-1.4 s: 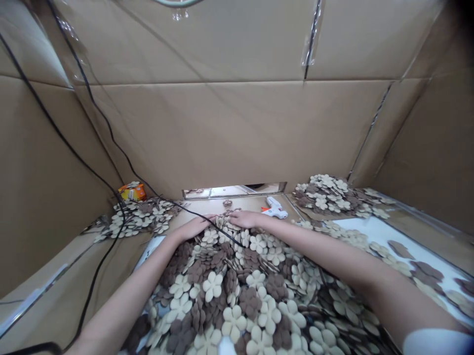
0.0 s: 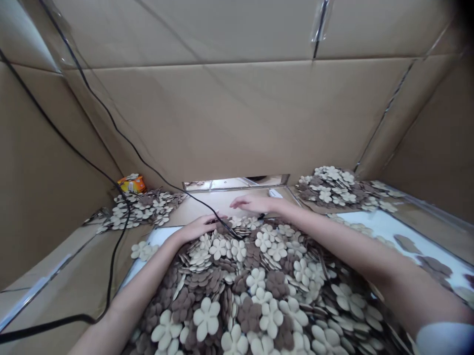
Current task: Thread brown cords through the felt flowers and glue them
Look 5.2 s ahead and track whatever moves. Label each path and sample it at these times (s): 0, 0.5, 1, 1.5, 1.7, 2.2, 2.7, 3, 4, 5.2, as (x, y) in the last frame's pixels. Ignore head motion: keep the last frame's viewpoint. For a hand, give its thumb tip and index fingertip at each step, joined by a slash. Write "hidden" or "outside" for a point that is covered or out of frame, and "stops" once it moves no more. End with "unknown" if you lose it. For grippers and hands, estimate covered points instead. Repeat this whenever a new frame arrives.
large heap of felt flowers: (237, 288) (245, 287) (251, 297) (264, 331) (264, 331) (256, 312) (266, 307) (269, 288) stops
handful of felt flowers: hidden hidden hidden hidden (191, 327) (210, 323) (217, 307) (220, 299) (297, 201) (361, 180)
left hand: (223, 223)/(229, 216) (241, 215)/(248, 213) (251, 237)/(255, 230) (204, 249)/(212, 233) unknown
right hand: (240, 209)/(230, 211) (262, 214)/(263, 217) (264, 207)/(262, 209) (264, 218)/(255, 218) (271, 256)/(255, 235) (253, 324)/(212, 260) (242, 342)/(201, 268) (240, 327)/(201, 276) (313, 227)/(296, 179) (384, 184)/(379, 170)

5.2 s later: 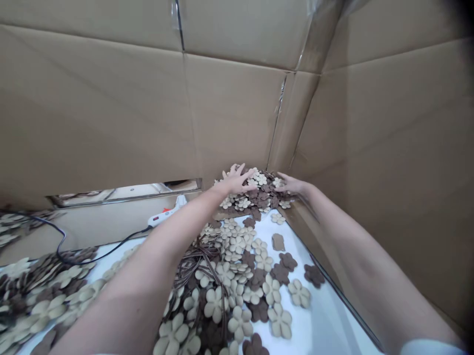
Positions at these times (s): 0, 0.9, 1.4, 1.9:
large heap of felt flowers: (181, 286) (181, 286) (181, 331) (181, 319)
handful of felt flowers: (261, 184) (241, 189) stops
left hand: (257, 187)/(255, 171) outside outside outside

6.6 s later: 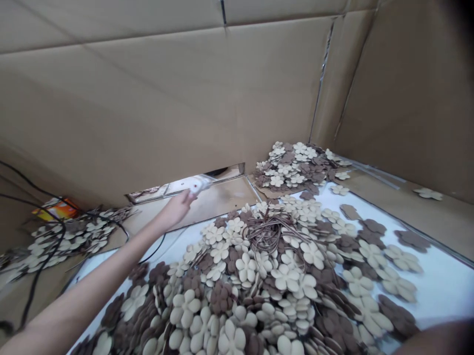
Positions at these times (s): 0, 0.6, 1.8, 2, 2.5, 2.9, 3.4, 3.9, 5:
white hot glue gun: (192, 185) (123, 240) (143, 245) (140, 244) (135, 245) (144, 249) (151, 249) stops
left hand: (196, 194)/(198, 198) (163, 241)/(169, 247) (172, 253)/(171, 258) (171, 251)/(171, 257) (170, 251)/(170, 258) (172, 256)/(172, 256) (175, 257)/(177, 253) stops

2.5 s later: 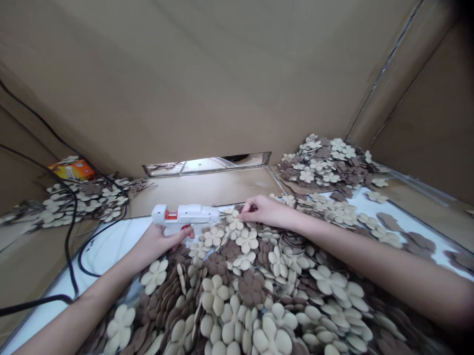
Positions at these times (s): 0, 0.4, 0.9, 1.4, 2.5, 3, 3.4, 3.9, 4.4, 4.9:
white hot glue gun: (183, 215) (190, 222) (195, 224) (196, 223) (196, 222) (196, 223) (196, 223) (195, 223) (193, 224) (188, 216)
cream felt flower: (233, 218) (237, 220) (236, 220) (237, 220) (237, 220) (237, 220) (238, 220) (238, 220) (238, 220) (238, 210)
left hand: (193, 229)/(190, 237) (194, 234)/(192, 234) (197, 236)/(197, 233) (198, 235)/(198, 231) (198, 235)/(197, 231) (198, 235)/(198, 231) (197, 236)/(196, 232) (198, 235)/(196, 234) (198, 235)/(199, 231) (196, 229)/(197, 225)
right hand: (237, 219)/(243, 221) (241, 219)/(247, 221) (239, 217)/(247, 221) (240, 218)/(247, 220) (240, 218)/(246, 220) (241, 217)/(247, 219) (242, 217)/(248, 220) (243, 219)/(247, 218) (243, 219)/(247, 217) (246, 209)/(248, 210)

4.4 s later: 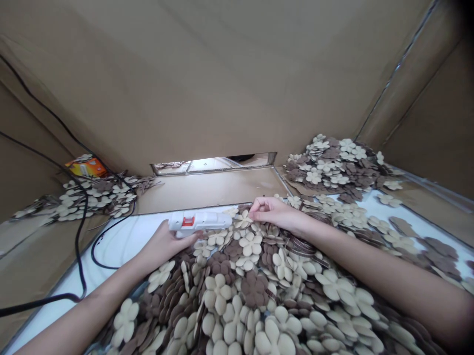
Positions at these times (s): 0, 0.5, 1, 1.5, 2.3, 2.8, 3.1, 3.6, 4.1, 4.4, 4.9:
white hot glue gun: (198, 222) (195, 213) (187, 194) (183, 200) stops
cream felt flower: (242, 219) (243, 209) (243, 210) (267, 209) (261, 231) (259, 233) (259, 232) (289, 278) (266, 258) (267, 258) (283, 275)
brown cord: hidden hidden hidden hidden (309, 225) (309, 216) (323, 217) (293, 241) (284, 243) (285, 252) (293, 264)
left hand: (202, 233)/(204, 229) (201, 227)/(201, 223) (191, 199)/(177, 210) unknown
right hand: (248, 219)/(251, 217) (250, 209)/(253, 209) (248, 209)/(251, 208) (275, 209)/(277, 206) (316, 219)/(320, 224) (321, 212)/(319, 216) (326, 198)/(326, 203) (286, 222)/(290, 225) (290, 228)/(275, 228) (282, 242)/(269, 243) (284, 242)/(281, 257)

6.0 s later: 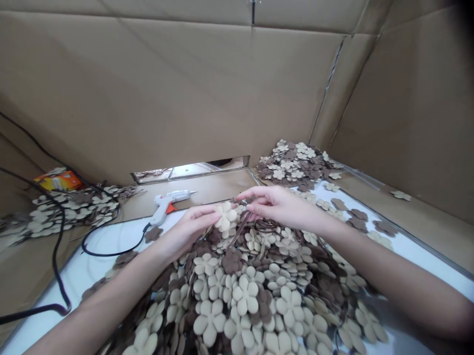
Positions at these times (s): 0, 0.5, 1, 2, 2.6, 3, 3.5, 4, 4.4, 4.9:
cream felt flower: (226, 215) (237, 225) (236, 224) (228, 215) (223, 209) (237, 221) (241, 226) (239, 224) (240, 224) (224, 210)
left hand: (224, 214)/(235, 211) (233, 223)/(235, 231) (233, 223)/(236, 231) (225, 217)/(231, 219) (220, 210)/(221, 217) (233, 221)/(240, 221) (235, 227)/(240, 228) (234, 224)/(237, 227) (235, 225)/(235, 231) (222, 210)/(225, 216)
right hand: (246, 206)/(235, 201) (239, 208)/(229, 198) (237, 208)/(239, 211) (243, 204)/(251, 208) (246, 209)/(253, 212) (238, 217)/(241, 219) (237, 213)/(241, 218) (237, 212)/(238, 216) (240, 211)/(240, 216) (253, 217)/(256, 222)

